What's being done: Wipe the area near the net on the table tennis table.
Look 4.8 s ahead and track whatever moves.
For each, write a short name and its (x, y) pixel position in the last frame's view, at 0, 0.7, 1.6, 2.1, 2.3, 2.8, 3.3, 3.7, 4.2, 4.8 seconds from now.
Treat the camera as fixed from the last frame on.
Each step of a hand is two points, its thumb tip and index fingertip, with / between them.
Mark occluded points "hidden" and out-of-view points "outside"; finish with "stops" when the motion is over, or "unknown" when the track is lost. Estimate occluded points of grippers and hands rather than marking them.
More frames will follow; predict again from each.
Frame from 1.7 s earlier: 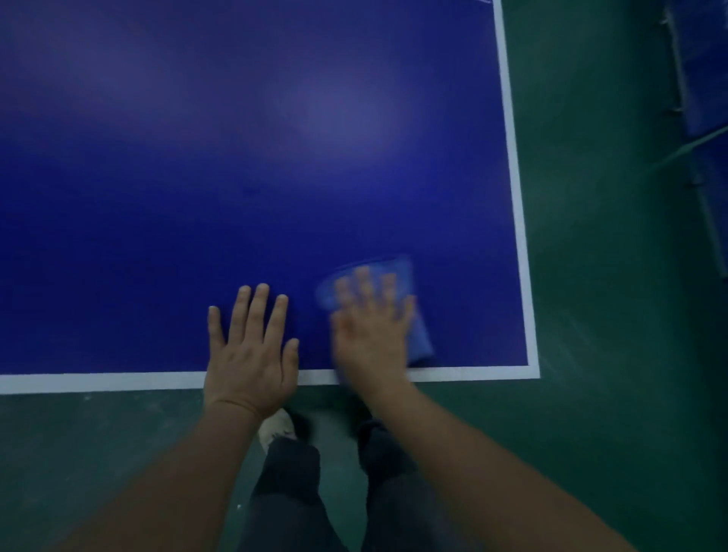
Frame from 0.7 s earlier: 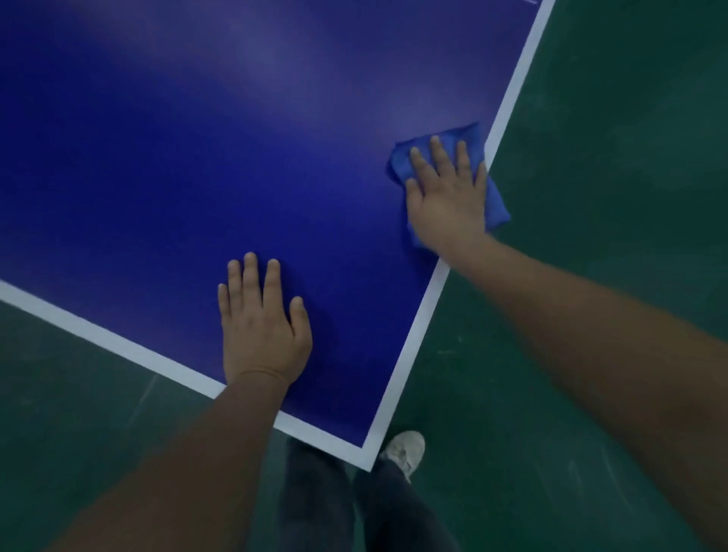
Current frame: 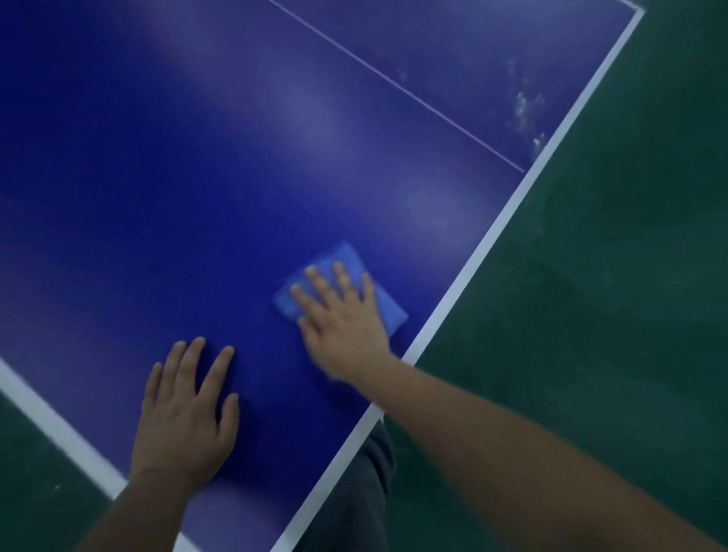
blue cleaning cloth: (339, 305) (451, 206) (530, 98) (563, 76) (519, 139) (524, 130) (468, 145) (542, 38) (551, 52) (535, 68)
left hand: (226, 392)/(216, 353) (413, 222)/(391, 201) (442, 192)/(405, 192) (482, 166)/(445, 164) (481, 167)/(445, 164) (479, 169)/(444, 165) (475, 164)/(438, 160) (476, 170)/(439, 169) stops
right hand: (306, 314)/(300, 283) (431, 226)/(413, 203) (508, 96)/(501, 82) (543, 69)/(542, 56) (513, 157)/(489, 144) (520, 150)/(497, 137) (470, 169)/(439, 160) (526, 27)/(527, 18) (532, 48)/(524, 40) (518, 73)/(506, 64)

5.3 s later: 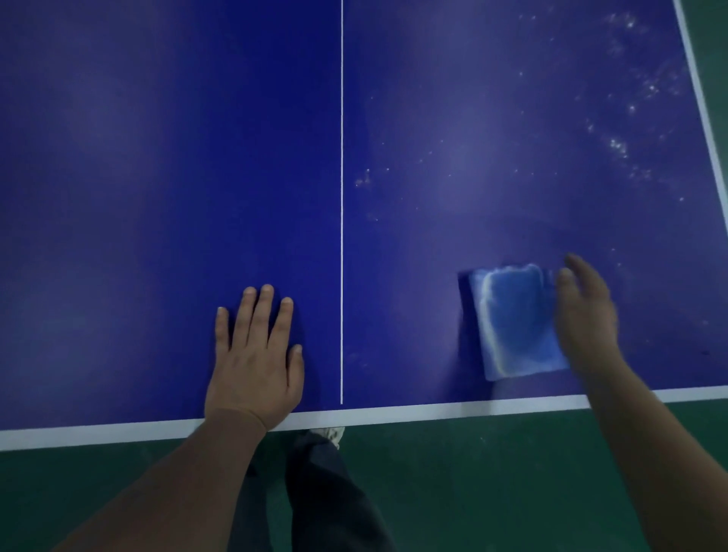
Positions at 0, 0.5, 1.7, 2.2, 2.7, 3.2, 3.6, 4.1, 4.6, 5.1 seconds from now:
blue cleaning cloth: (521, 321) (415, 333) (282, 234) (157, 150) (161, 160) (377, 193) (329, 248) (362, 303) (412, 297) (422, 216)
left hand: (294, 345)/(278, 302) (285, 345)/(280, 297) (156, 346)/(136, 305) (162, 350)/(139, 306) (158, 346)/(141, 308) (161, 350)/(138, 305) (152, 348)/(135, 302) (139, 379)/(134, 331) (186, 359)/(178, 317) (285, 241)/(273, 208)
right hand: (552, 275)/(554, 265) (389, 325)/(386, 292) (236, 231)/(249, 195) (103, 143)/(110, 106) (105, 153)/(117, 120) (346, 166)/(368, 146) (290, 244)/(294, 212) (328, 319)/(316, 283) (374, 299)/(377, 267) (390, 209)/(391, 182)

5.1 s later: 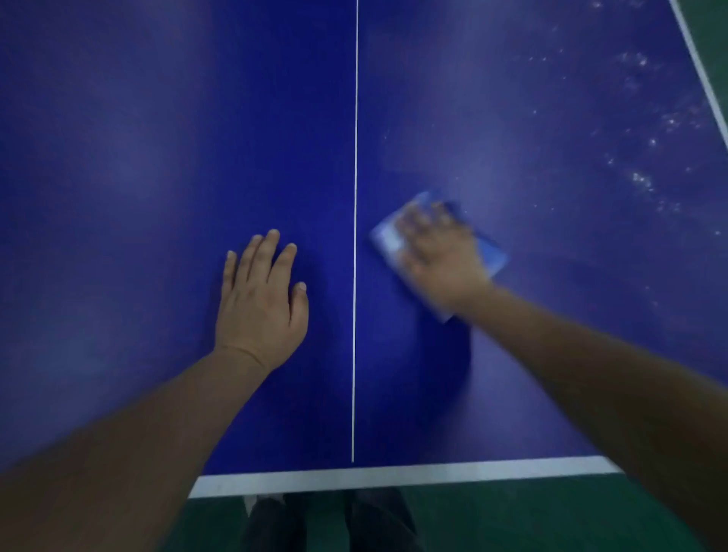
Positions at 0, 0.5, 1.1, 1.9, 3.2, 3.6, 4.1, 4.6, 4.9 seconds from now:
blue cleaning cloth: (438, 253) (493, 225) (545, 243) (444, 247) (591, 171) (342, 149) (404, 136) (324, 132) (525, 77)
left hand: (296, 281)/(285, 247) (332, 224)/(311, 192) (330, 224)/(310, 192) (329, 227)/(312, 196) (327, 228)/(308, 199) stops
right hand: (405, 246)/(405, 219) (465, 217)/(467, 191) (511, 235)/(520, 205) (416, 250)/(416, 215) (570, 150)/(588, 141) (326, 165)/(307, 145) (382, 140)/(375, 116) (291, 140)/(280, 110) (492, 67)/(521, 52)

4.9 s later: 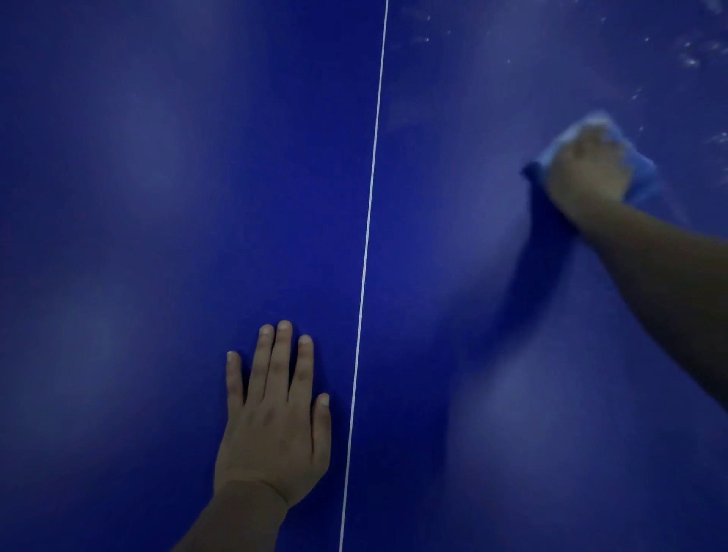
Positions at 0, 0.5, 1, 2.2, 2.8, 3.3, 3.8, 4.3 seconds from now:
blue cleaning cloth: (593, 168) (565, 177) (585, 194) (586, 432) outside outside outside outside
left hand: (317, 391)/(297, 338) (316, 391)/(295, 338) (317, 390)/(297, 336) (320, 395)/(307, 336) (330, 402)/(327, 343) outside/(379, 474) outside/(400, 491) outside/(402, 490)
right hand: (550, 152)/(589, 133) (543, 154)/(552, 139) (549, 185)/(556, 160) (551, 399)/(579, 369) (503, 530)/(540, 493) outside outside outside

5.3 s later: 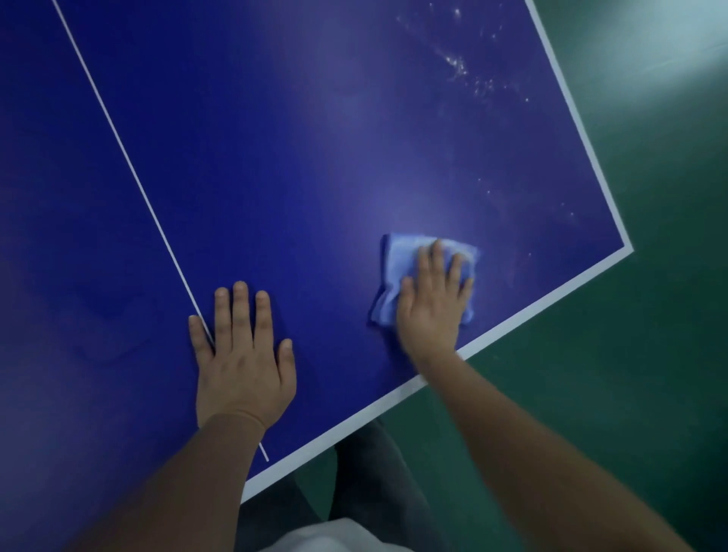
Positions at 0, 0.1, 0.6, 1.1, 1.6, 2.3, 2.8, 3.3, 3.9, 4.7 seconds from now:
blue cleaning cloth: (425, 285) (379, 326) (408, 322) (609, 224) (604, 217) (467, 263) (509, 225) (519, 227) (567, 192) (615, 239)
left hand: (281, 339)/(252, 294) (281, 340)/(251, 295) (286, 338)/(249, 298) (471, 297)/(436, 271) (465, 299)/(430, 274) (458, 299)/(423, 274) stops
right hand: (408, 276)/(426, 250) (357, 325)/(362, 291) (370, 344)/(366, 307) (591, 208)/(600, 188) (587, 208)/(590, 188) (453, 285)/(428, 259) (490, 236)/(482, 205) (498, 240)/(489, 210) (559, 194)/(547, 178) (607, 233)/(600, 222)

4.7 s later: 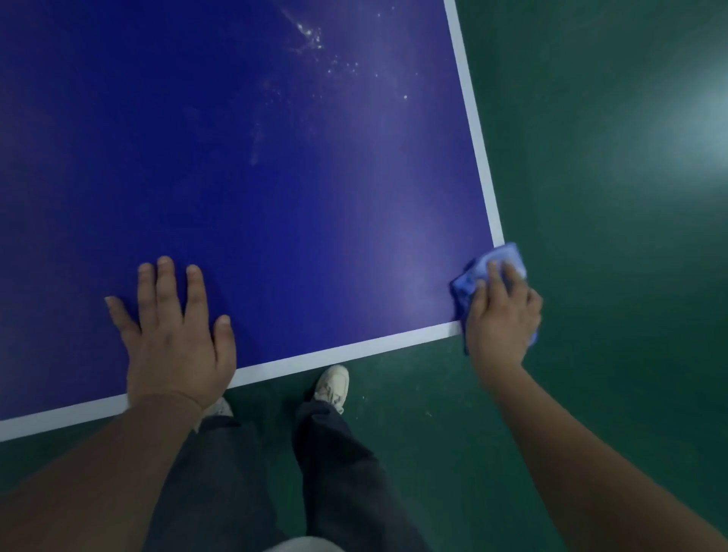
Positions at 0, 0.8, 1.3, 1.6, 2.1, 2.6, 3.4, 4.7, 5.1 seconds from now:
blue cleaning cloth: (495, 296) (243, 290) (227, 158) (198, 208) (166, 181) (136, 125) (161, 139) (446, 109) (375, 111)
left hand: (216, 315)/(181, 273) (196, 307)/(164, 262) (107, 212)/(68, 167) (110, 211)/(76, 174) (110, 214)/(58, 168) (117, 220)/(85, 189) (113, 219)/(72, 180) (123, 223)/(117, 182) (122, 224)/(116, 182)
right hand: (480, 284)/(488, 271) (209, 313)/(194, 273) (193, 172)/(180, 141) (164, 224)/(141, 190) (137, 212)/(105, 186) (112, 151)/(91, 128) (109, 135)/(122, 102) (417, 78)/(440, 63) (340, 105)/(356, 78)

